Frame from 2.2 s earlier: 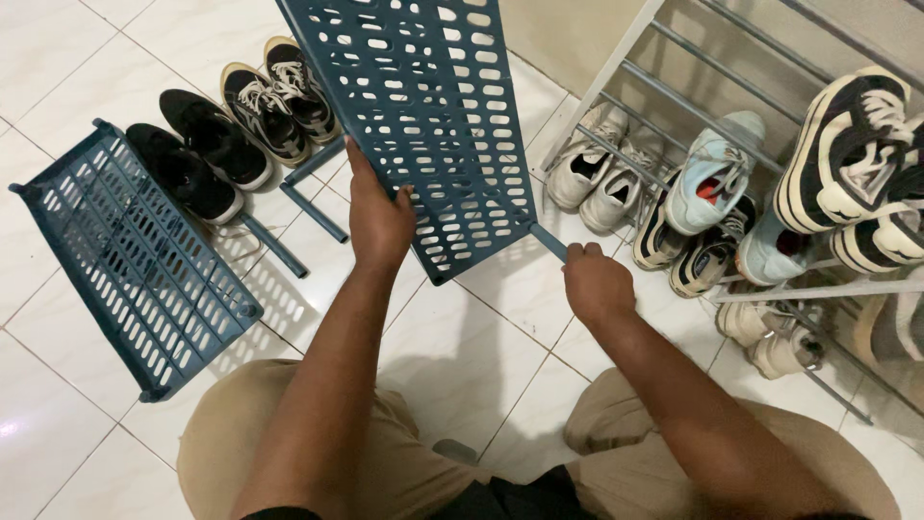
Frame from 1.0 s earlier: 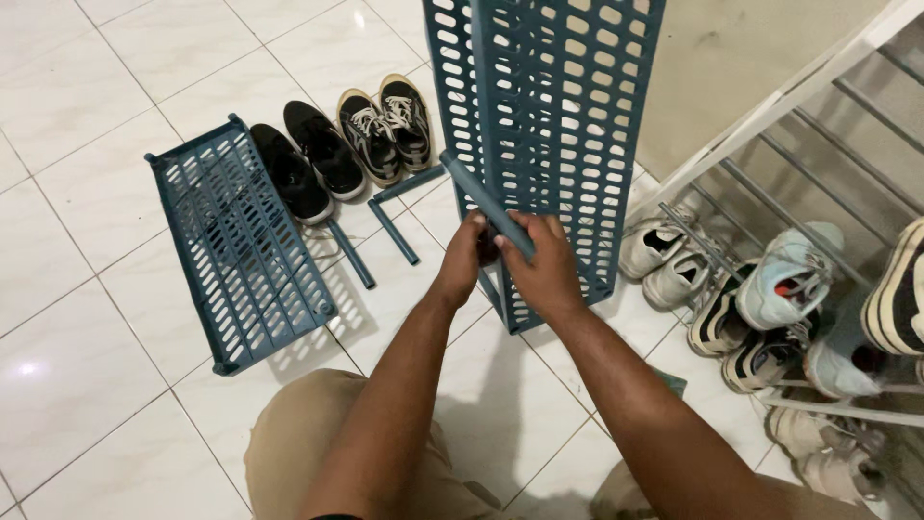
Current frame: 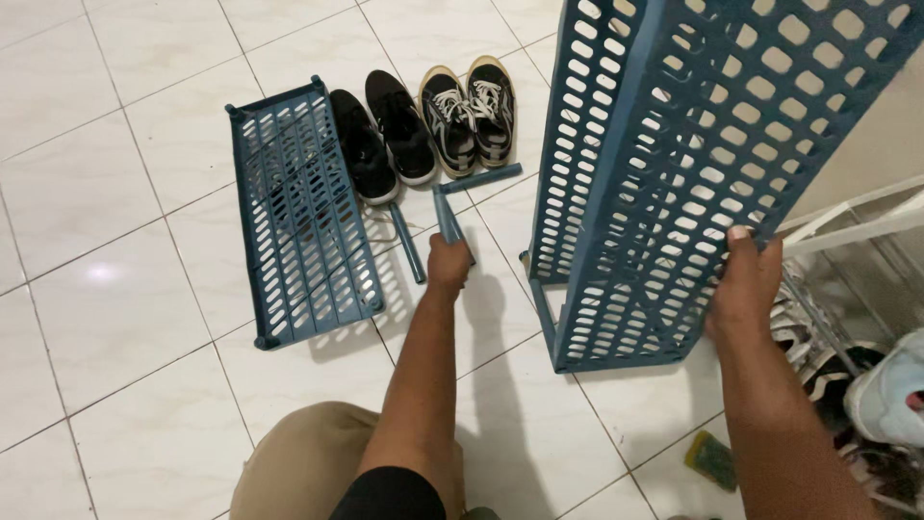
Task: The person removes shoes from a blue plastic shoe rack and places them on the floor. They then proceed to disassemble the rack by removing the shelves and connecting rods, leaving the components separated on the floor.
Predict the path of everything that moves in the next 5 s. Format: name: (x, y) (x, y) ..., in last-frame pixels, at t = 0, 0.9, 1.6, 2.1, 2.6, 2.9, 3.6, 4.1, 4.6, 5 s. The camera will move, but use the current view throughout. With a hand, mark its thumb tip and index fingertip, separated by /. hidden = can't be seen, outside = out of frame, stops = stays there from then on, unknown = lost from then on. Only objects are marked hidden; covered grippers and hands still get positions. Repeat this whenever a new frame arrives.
blue plastic shoe rack: (664, 166) (693, 169) (737, 325) (758, 308) (732, 252) (734, 285) (683, 270) (692, 272) (697, 275) (707, 272)
blue plastic connecting rod: (446, 221) (427, 209) (476, 344) stops
left hand: (460, 241)/(447, 240) (466, 178)/(454, 180) (687, 251)/(689, 258) (690, 256)/(670, 257) (777, 483)/(765, 372) outside/(718, 454) (724, 481)/(695, 437) (720, 472)/(682, 439) (734, 473)/(691, 431) (723, 489)/(689, 457)
right hand: (736, 232)/(744, 208) (735, 272)/(731, 246) outside/(863, 342) outside/(869, 389) (796, 403)/(750, 366) (755, 429)/(723, 385) (742, 384)/(697, 372) (741, 395)/(700, 393) (786, 361)/(745, 369) (817, 321)/(789, 362)

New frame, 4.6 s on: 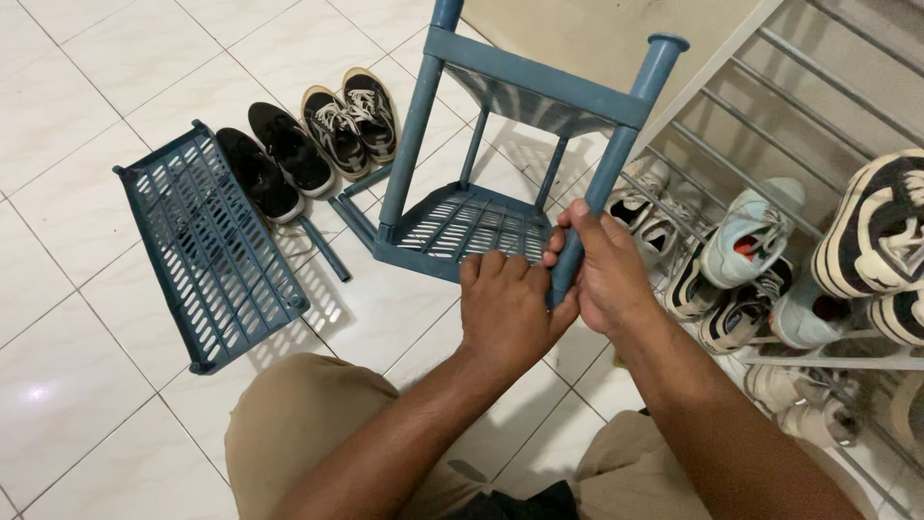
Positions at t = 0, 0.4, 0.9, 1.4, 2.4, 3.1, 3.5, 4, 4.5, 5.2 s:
blue plastic shoe rack: (508, 162) (509, 155) (508, 153) (523, 164) (535, 159) (550, 139) (530, 143) (533, 162) (540, 154) (531, 144)
left hand: (573, 295)/(541, 278) (569, 309)/(542, 295) (571, 303)/(544, 293) (509, 230)/(448, 186) (426, 180)/(441, 193) (478, 195)/(498, 195) (486, 194)/(496, 200) (445, 234)/(454, 222) (476, 301)/(460, 277) (465, 266)/(457, 267)
right hand: (579, 204)/(565, 223) (580, 165)/(581, 203) (581, 157)/(585, 194) (593, 162)/(591, 196) (618, 169)/(614, 178) (521, 286)/(514, 243) (542, 266)/(528, 208) (594, 255)/(730, 158) (583, 258)/(593, 231) (580, 230)/(579, 216)

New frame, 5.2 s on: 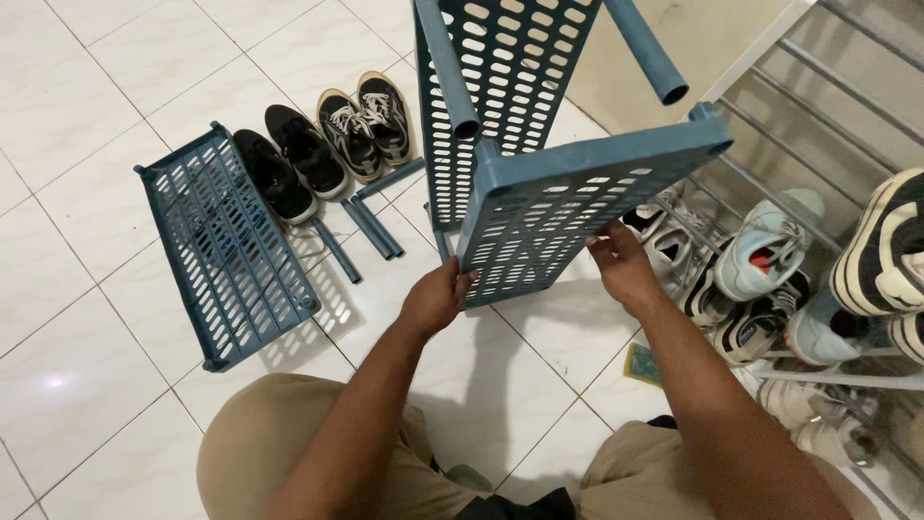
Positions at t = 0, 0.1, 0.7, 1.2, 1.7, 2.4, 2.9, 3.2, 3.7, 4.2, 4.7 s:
blue plastic shoe rack: (541, 152) (543, 151) (539, 190) (529, 253) (516, 230) (522, 217) (532, 182) (527, 177) (495, 194) (512, 211) (512, 206)
left hand: (472, 272)/(465, 273) (473, 273)/(465, 273) (472, 242)/(460, 262) (471, 241)/(464, 270) (464, 245)/(441, 217) (456, 306)/(450, 314) (446, 243)/(461, 224) (449, 235)/(471, 252) (489, 264)/(473, 255) (540, 332)/(528, 311) (537, 337)/(521, 312)
right hand: (589, 239)/(588, 224) (587, 240)/(588, 220) (603, 203)/(602, 195) (591, 216)/(585, 228) (588, 226)/(596, 208) (574, 309)/(577, 316) (581, 248)/(579, 238) (591, 234)/(586, 220) (576, 272)/(568, 264) (554, 314)/(541, 272) (552, 339)/(549, 309)

